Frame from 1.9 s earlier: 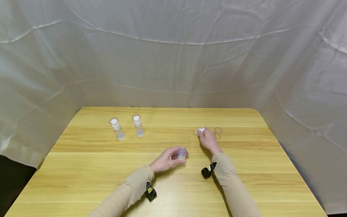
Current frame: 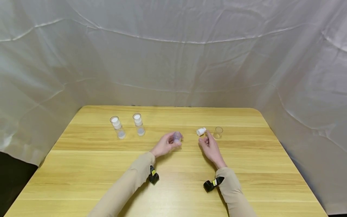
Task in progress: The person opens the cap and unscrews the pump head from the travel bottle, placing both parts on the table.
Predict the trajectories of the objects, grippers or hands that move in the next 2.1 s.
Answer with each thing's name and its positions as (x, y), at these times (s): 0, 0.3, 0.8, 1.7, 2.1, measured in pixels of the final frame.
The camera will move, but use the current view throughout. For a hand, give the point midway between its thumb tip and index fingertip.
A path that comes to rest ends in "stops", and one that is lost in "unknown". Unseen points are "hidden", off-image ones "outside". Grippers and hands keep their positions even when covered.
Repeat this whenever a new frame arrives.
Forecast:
clear travel bottle body: (177, 138) (176, 132) (177, 127) stops
left hand: (183, 140) (182, 134) (182, 128) (176, 123) (165, 118)

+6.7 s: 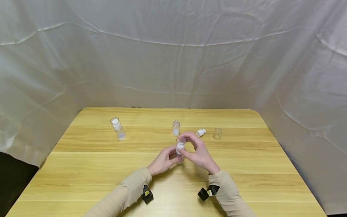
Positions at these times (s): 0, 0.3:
clear plastic cap: (181, 142) (189, 138)
right hand: (179, 144) (187, 140)

